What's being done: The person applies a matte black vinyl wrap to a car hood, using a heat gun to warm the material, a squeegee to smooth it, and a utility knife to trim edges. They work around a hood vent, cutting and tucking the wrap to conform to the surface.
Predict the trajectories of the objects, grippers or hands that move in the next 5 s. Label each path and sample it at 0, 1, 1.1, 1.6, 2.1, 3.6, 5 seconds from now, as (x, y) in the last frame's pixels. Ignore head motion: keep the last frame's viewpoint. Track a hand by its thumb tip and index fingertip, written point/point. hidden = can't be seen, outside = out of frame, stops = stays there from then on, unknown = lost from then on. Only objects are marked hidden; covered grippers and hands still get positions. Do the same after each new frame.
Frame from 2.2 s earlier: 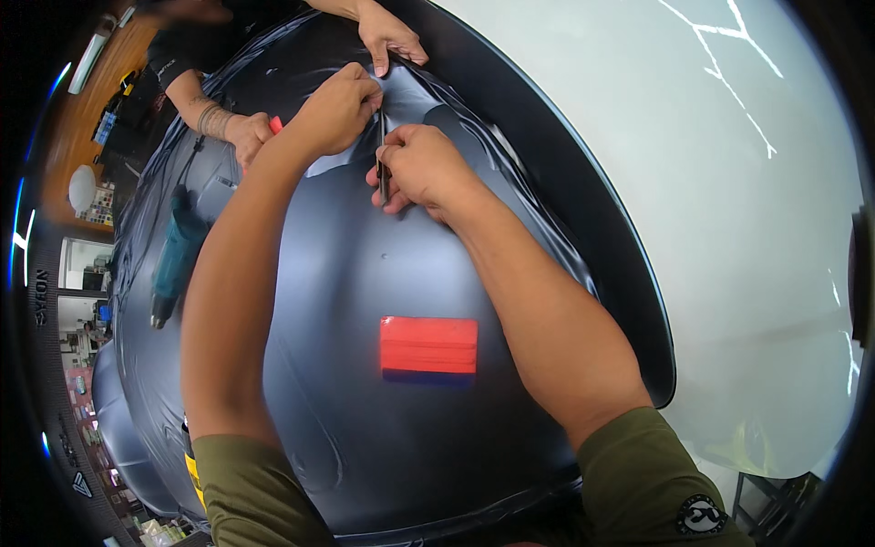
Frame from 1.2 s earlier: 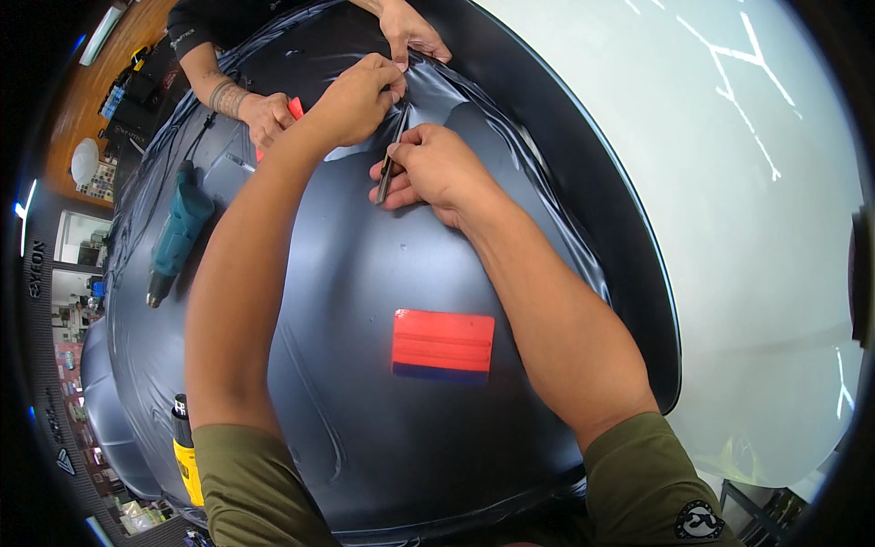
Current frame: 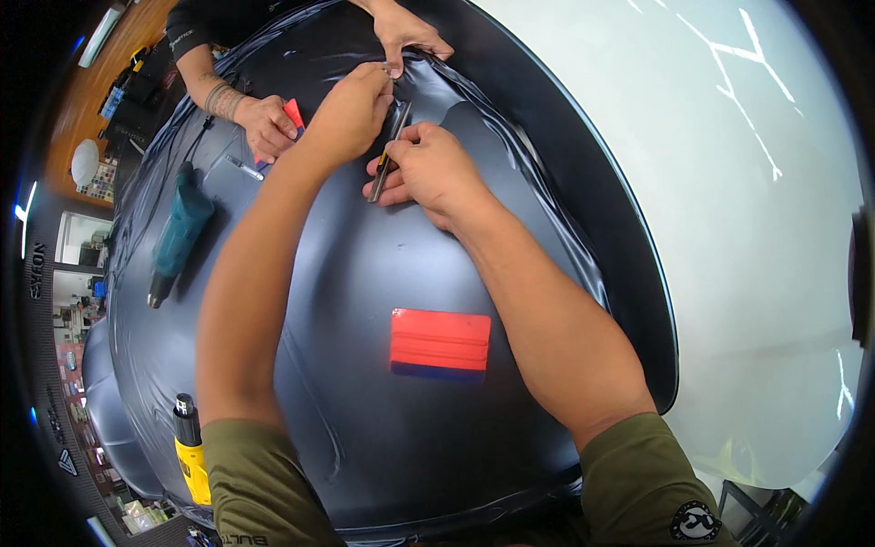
silver utility knife with yellow slider: (391, 152) (396, 140) (401, 138) (408, 132) (410, 132) (343, 162) (263, 246)
red squeegee with blue felt edge: (439, 345) (439, 345) (439, 345) (439, 345) (439, 345) (439, 345) (505, 212)
thin strip of black vinyl offcut: (390, 82) (352, 99) (342, 94) (298, 84) (297, 100) hidden hidden
left hand: (387, 97)/(386, 91) (351, 91)/(346, 91) (336, 84)/(333, 85) (281, 71)/(282, 74) (260, 77)/(265, 75) (213, 466)/(213, 467) (243, 247)/(271, 235)
right hand: (389, 143)/(391, 144) (400, 136)/(400, 132) (404, 133)/(403, 129) (406, 136)/(404, 126) (404, 137)/(400, 130) (347, 182)/(356, 175) (495, 225)/(512, 191)

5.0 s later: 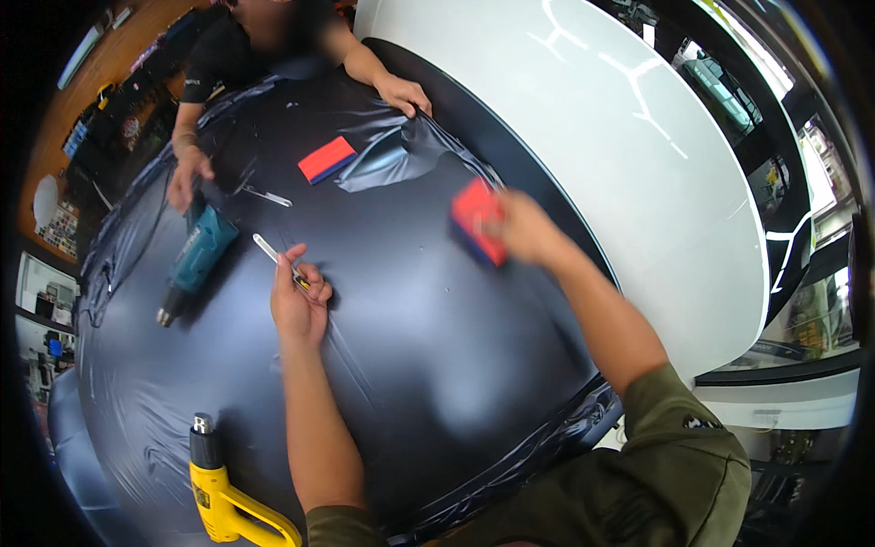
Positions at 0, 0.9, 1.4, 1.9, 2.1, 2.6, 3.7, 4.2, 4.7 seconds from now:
silver utility knife with yellow slider: (283, 263) (284, 264) (288, 261) (296, 260) (339, 253) (419, 288) (405, 293) stops
red squeegee with blue felt edge: (480, 222) (433, 131) (438, 154) (434, 189) (413, 178) (394, 177) (451, 144) (422, 181) (457, 144)
left hand: (277, 256)/(302, 247) (282, 257)/(308, 250) (283, 254)/(309, 247) (306, 251)/(319, 246) (356, 258)/(354, 245) (415, 296)/(411, 279) (357, 180)/(357, 168) (371, 175)/(375, 165) (372, 175)/(374, 162)
right hand: (476, 228)/(483, 207) (439, 128)/(446, 130) (441, 150)/(450, 160) (450, 182)/(441, 179) (436, 177)/(426, 175) (419, 180)/(407, 174) (452, 148)/(452, 149) (429, 175)/(436, 176) (456, 142)/(458, 144)

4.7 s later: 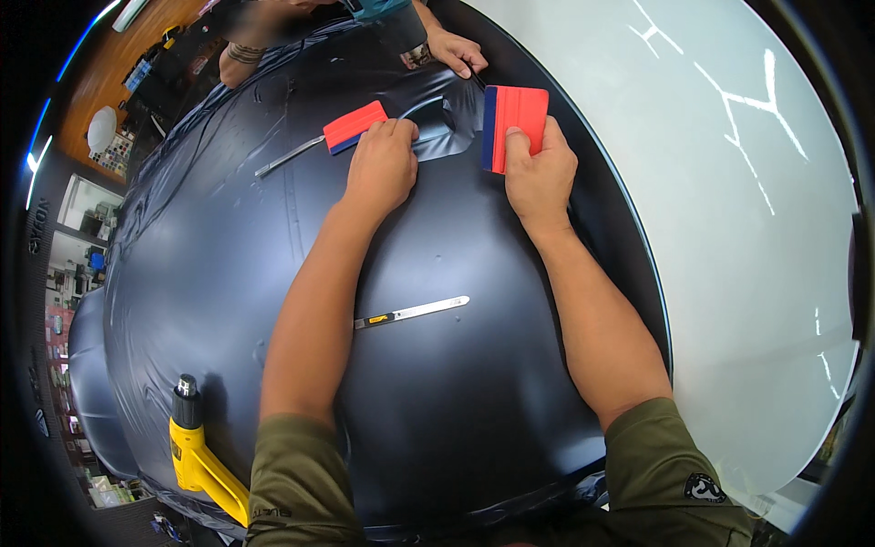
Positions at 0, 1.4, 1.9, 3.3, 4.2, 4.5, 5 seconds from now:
red squeegee with blue felt edge: (515, 129) (513, 124) (497, 125) (470, 135) (462, 157) stops
left hand: (406, 151)/(411, 136) (411, 148)/(419, 129) (405, 147)/(398, 144) (429, 143)/(426, 138) (426, 134)/(428, 115) stops
right hand: (514, 127)/(518, 129) (511, 126)/(519, 130) (496, 136)/(506, 136) (489, 141)/(492, 126) (471, 161)/(461, 149) (475, 151)/(468, 144) (470, 154)/(463, 148)

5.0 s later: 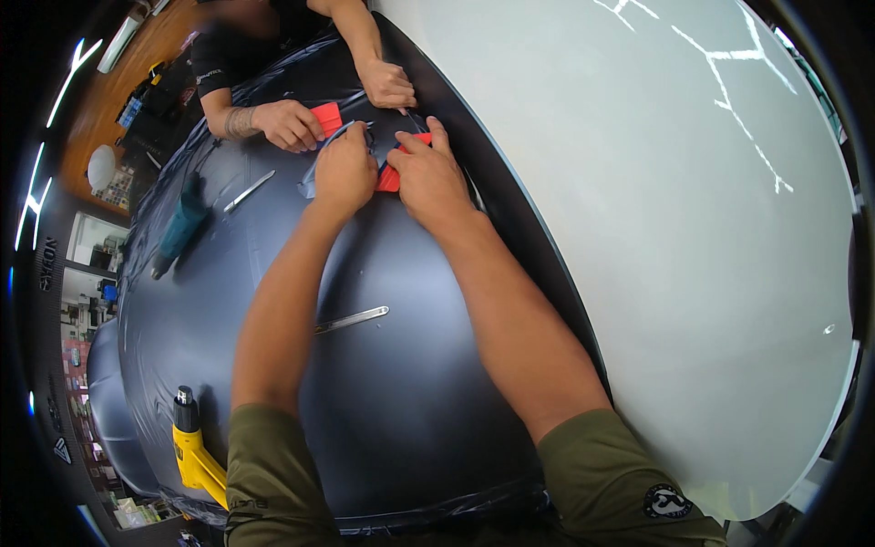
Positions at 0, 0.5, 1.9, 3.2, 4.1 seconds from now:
red squeegee with blue felt edge: (396, 167) (399, 162) (404, 136) (404, 142) (388, 168)
right hand: (398, 168)/(394, 162) (410, 167)/(397, 154) (421, 130)/(403, 128) (418, 139)/(404, 136) (404, 162)/(394, 161)

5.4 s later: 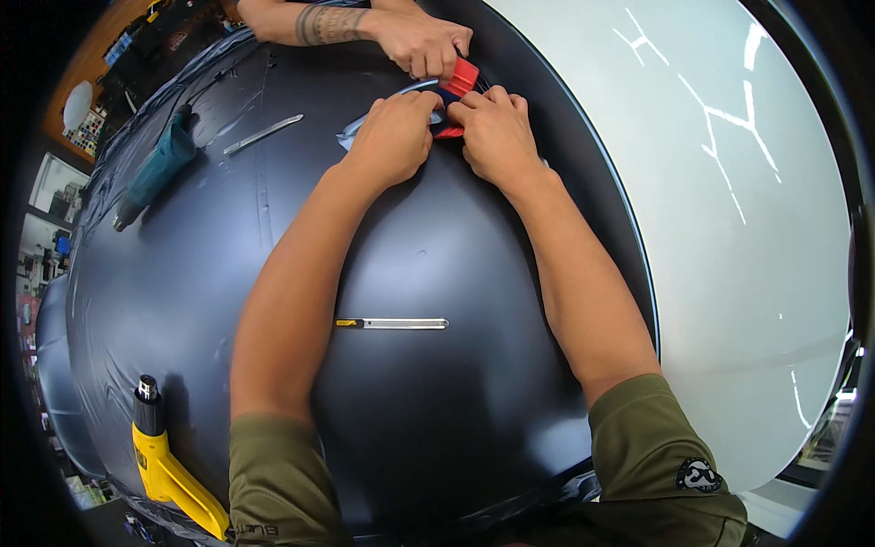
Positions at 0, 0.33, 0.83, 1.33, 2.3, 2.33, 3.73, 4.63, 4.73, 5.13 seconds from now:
red squeegee with blue felt edge: (450, 131) (426, 147) (416, 154) (390, 156) (400, 156) (406, 176) (396, 199) (330, 148) (335, 131) (349, 126)
left hand: (426, 124)/(438, 101) (394, 127)/(405, 113) (291, 133)/(294, 114) (283, 167)/(279, 148) (281, 175)/(282, 156) (288, 177)/(290, 158) (367, 138)/(382, 120) (306, 109)/(312, 102) (305, 112)/(312, 104) (292, 109)/(302, 102)
right hand: (466, 130)/(456, 121) (450, 148)/(443, 145) (437, 153)/(436, 151) (416, 160)/(412, 154) (412, 160)/(406, 149) (416, 173)/(409, 159) (412, 207)/(406, 191) (349, 161)/(360, 157) (363, 142)/(375, 137) (329, 145)/(339, 140)

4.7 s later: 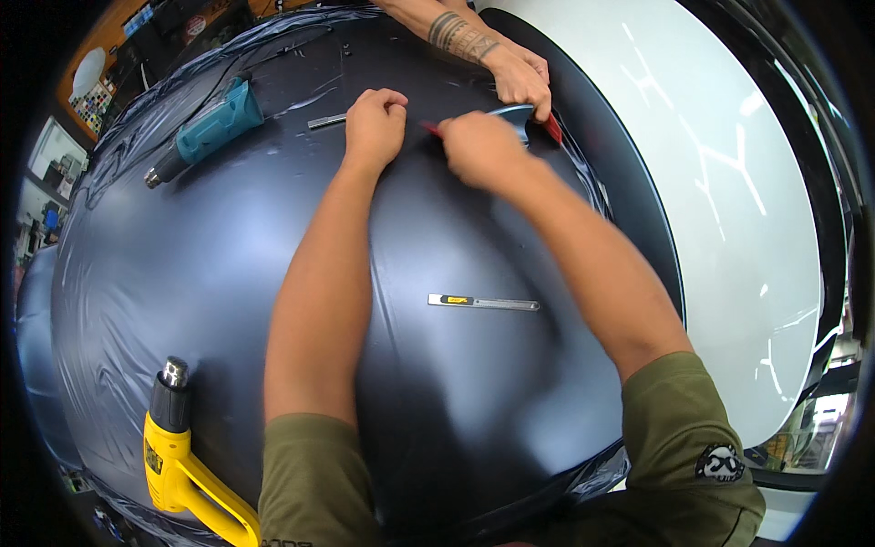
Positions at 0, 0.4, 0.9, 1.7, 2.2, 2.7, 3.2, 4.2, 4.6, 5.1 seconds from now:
silver utility knife with yellow slider: (484, 302) (484, 302) (484, 302) (484, 302) (484, 302) (484, 302) (465, 312) (557, 171) (556, 161) (551, 163)
red squeegee with blue felt edge: (433, 130) (447, 128) (463, 126) (424, 155) (418, 157) (401, 179) (399, 179) (418, 180) stops
left hand: (397, 106)/(401, 100) (387, 99)/(393, 96) (411, 105)/(415, 106) (410, 138)/(395, 142) (409, 140)/(401, 146) (394, 157)/(365, 142) (389, 165)/(371, 150) (510, 146)/(490, 97) (510, 138)/(482, 94) (527, 158)/(489, 94)
right hand: (458, 145)/(465, 143) (427, 141)/(431, 139) (462, 118)/(470, 123) (517, 171)/(514, 162) (524, 169)/(519, 159) (510, 202)/(501, 189) (482, 312)/(471, 304) (552, 178)/(544, 158) (555, 171)/(548, 161) (550, 171)/(543, 158)

